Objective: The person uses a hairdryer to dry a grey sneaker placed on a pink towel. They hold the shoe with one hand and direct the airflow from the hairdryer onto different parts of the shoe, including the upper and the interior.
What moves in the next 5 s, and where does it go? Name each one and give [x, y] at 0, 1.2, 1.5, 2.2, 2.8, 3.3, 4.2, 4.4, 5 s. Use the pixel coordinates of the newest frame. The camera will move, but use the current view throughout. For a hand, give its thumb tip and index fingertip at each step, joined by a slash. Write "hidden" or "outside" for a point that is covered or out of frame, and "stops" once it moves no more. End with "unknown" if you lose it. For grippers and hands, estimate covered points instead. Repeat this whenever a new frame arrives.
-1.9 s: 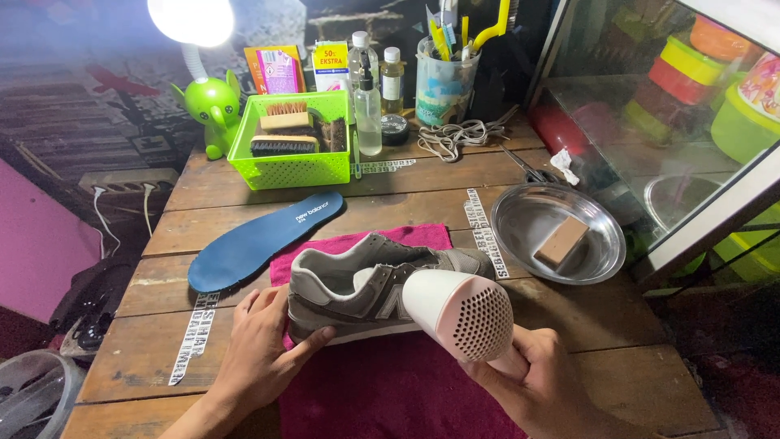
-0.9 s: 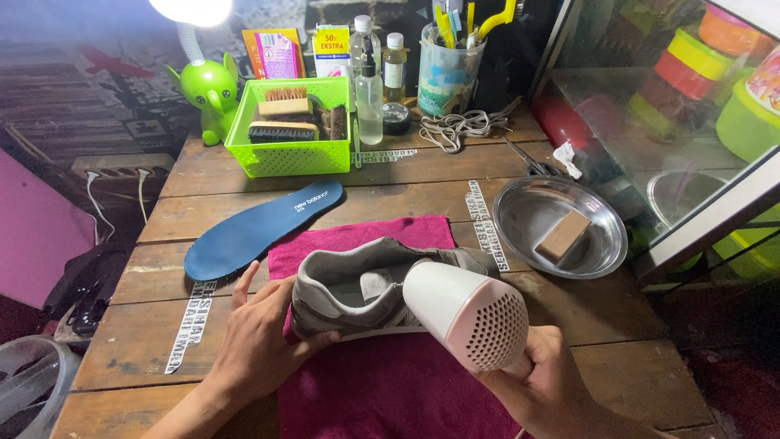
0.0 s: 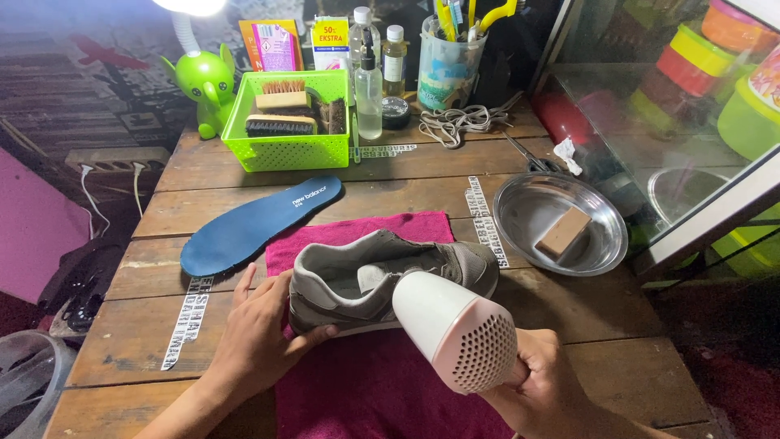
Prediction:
white and pink hairdryer: [455, 329] [447, 334] [452, 339] [432, 367] [403, 406] [401, 426] [404, 436] [407, 419] [465, 306]
grey sneaker: [388, 283] [387, 277] [390, 279] [394, 287] [394, 287] [394, 288] [396, 297] [393, 290] [384, 270]
left hand: [336, 330]/[306, 284] [334, 323]/[306, 258] [335, 326]/[308, 270] [338, 338]/[317, 291] [349, 342]/[311, 291] [353, 346]/[316, 291] [358, 354]/[322, 295] [348, 345]/[316, 291] [324, 319]/[302, 300]
right hand: [467, 375]/[520, 381] [467, 377]/[508, 381] [475, 377]/[517, 388] [464, 397]/[484, 391] [450, 429]/[456, 401] outside/[453, 414] [457, 433]/[452, 419] [453, 433]/[452, 408] [482, 366]/[523, 382]

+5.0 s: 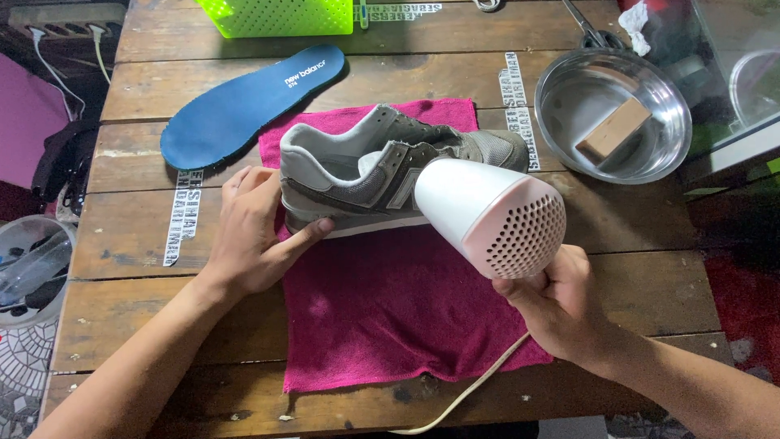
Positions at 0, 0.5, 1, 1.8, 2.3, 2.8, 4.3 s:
white and pink hairdryer: [487, 216] [489, 225] [486, 230] [478, 234] [454, 267] [425, 297] [421, 299]
left hand: [329, 225]/[302, 202] [330, 224]/[301, 202] [330, 224]/[297, 209] [329, 225]/[301, 205] [333, 229]/[303, 195] [338, 235]/[302, 196] [341, 235]/[302, 202]
right hand: [500, 281]/[540, 296] [496, 288]/[540, 302] [489, 295]/[533, 302] [485, 293]/[533, 303] [479, 307]/[490, 292] [461, 330]/[467, 303] [457, 330]/[471, 307]

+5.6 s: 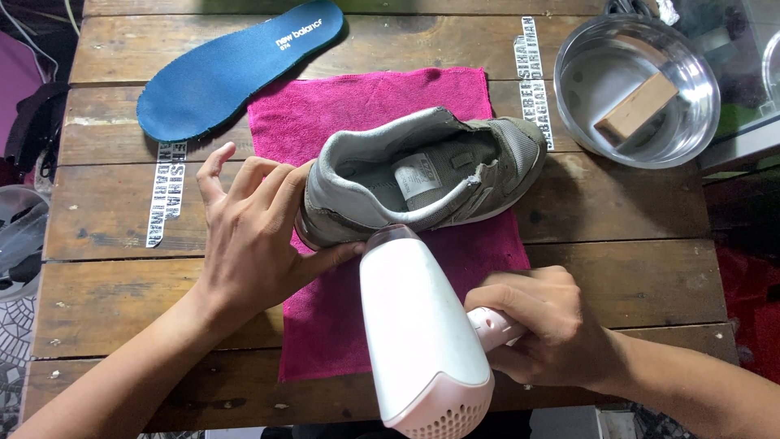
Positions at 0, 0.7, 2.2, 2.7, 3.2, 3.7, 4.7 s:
white and pink hairdryer: [420, 328] [462, 262] [533, 205] [512, 218] [495, 240] [525, 233] [485, 254]
grey sneaker: [417, 174] [407, 158] [402, 149] [402, 147] [404, 149] stops
left hand: [368, 246]/[322, 171] [339, 219]/[296, 176] [328, 204]/[290, 165] [327, 202]/[289, 167] [330, 207]/[290, 157] [337, 214]/[294, 147] [343, 218]/[294, 150]
right hand: [472, 337]/[472, 316] [493, 302]/[494, 275] [519, 284]/[539, 265] [507, 291]/[524, 280] [509, 299]/[547, 311] [522, 308]/[547, 297] [515, 306]/[546, 306]

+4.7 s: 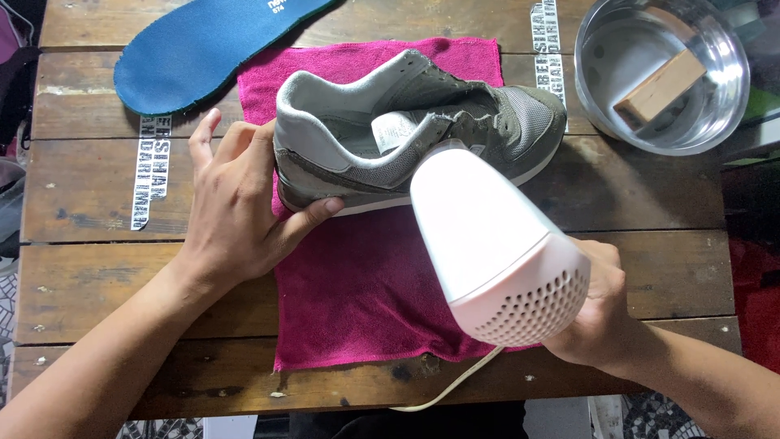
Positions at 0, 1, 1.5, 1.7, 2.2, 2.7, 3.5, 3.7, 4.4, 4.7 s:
white and pink hairdryer: [494, 244] [456, 267] [507, 227] [522, 214] [555, 189] [540, 222] [417, 302] [404, 322] [392, 334] [391, 335]
grey sneaker: [412, 134] [413, 132] [411, 131] [411, 130] [411, 130] [412, 134] [418, 147] [420, 151] [424, 157] [424, 158]
left hand: [343, 203]/[289, 127] [341, 204]/[290, 135] [337, 200]/[289, 138] [336, 198]/[290, 140] [337, 200]/[290, 142] [340, 206]/[293, 135] [354, 217]/[306, 123] [358, 222]/[316, 122] [359, 229]/[317, 129] [359, 227]/[316, 129]
right hand: [525, 301]/[556, 300] [494, 319]/[500, 290] [527, 288]/[566, 300] [523, 293]/[548, 274] [526, 265]/[540, 249] [522, 280]/[542, 249] [464, 334]/[471, 297] [457, 344]/[461, 307] [454, 343]/[456, 311] [451, 338]/[454, 311]

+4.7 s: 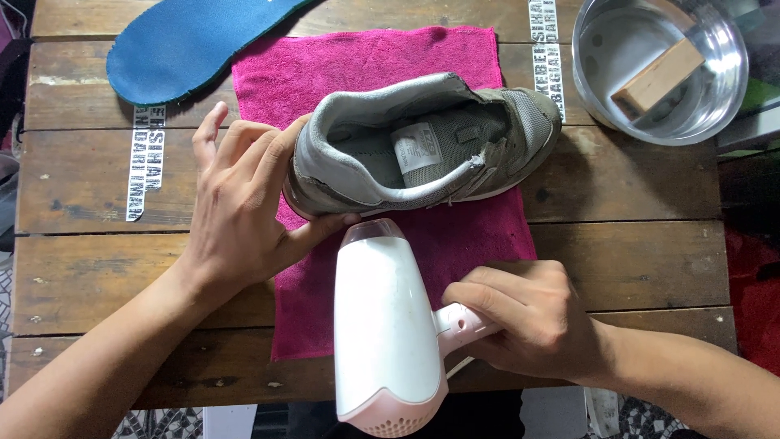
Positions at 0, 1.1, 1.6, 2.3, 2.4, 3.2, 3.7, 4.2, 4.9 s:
white and pink hairdryer: [388, 324] [387, 322] [365, 332] [359, 326] [359, 326] [372, 307] [381, 294] [383, 293] [373, 318]
grey sneaker: [420, 148] [420, 146] [417, 145] [417, 144] [417, 145] [417, 138] [417, 132] [416, 133] [418, 143]
left hand: [355, 217]/[311, 118] [355, 217]/[315, 119] [351, 213]/[314, 116] [343, 207]/[314, 117] [347, 211]/[314, 117] [345, 206]/[310, 111] [343, 206]/[301, 108] [344, 206]/[304, 109] [350, 213]/[313, 116]
right hand: [446, 326]/[450, 300] [447, 331]/[451, 296] [432, 336]/[434, 304] [425, 334]/[431, 298] [425, 337]/[432, 297] [434, 319]/[439, 293] [444, 311]/[446, 286] [443, 314]/[447, 286] [439, 323]/[435, 294]

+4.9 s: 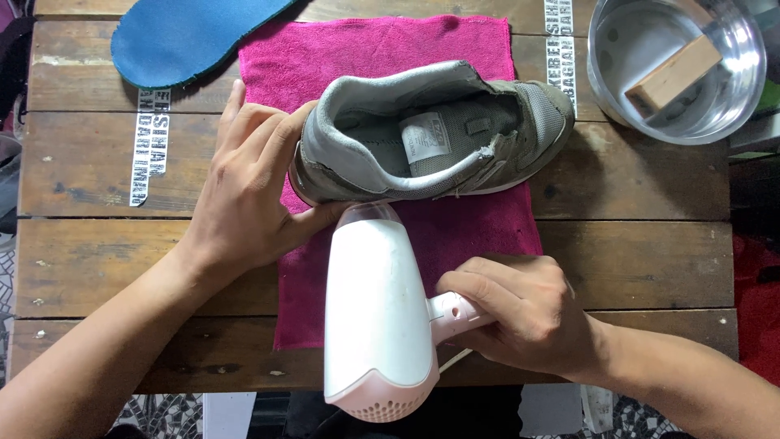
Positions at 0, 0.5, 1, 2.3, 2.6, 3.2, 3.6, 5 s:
white and pink hairdryer: [378, 310] [334, 311] [303, 281] [303, 277] [329, 284] [402, 299] [385, 286] [396, 284]
grey sneaker: [429, 134] [427, 135] [428, 131] [427, 135] [428, 136] [429, 133] [419, 115] [402, 116]
left hand: [357, 204]/[322, 103] [335, 191]/[319, 100] [323, 171]/[315, 102] [275, 164]/[310, 126] [263, 198]/[314, 111] [356, 208]/[331, 101] [341, 156]/[322, 117] [313, 151]/[296, 121]
right hand: [444, 317]/[442, 287] [411, 333]/[419, 286] [373, 322]/[392, 278] [377, 307]/[392, 276] [394, 318]/[413, 283] [455, 338]/[472, 304] [440, 330]/[459, 291] [457, 311]/[465, 273]

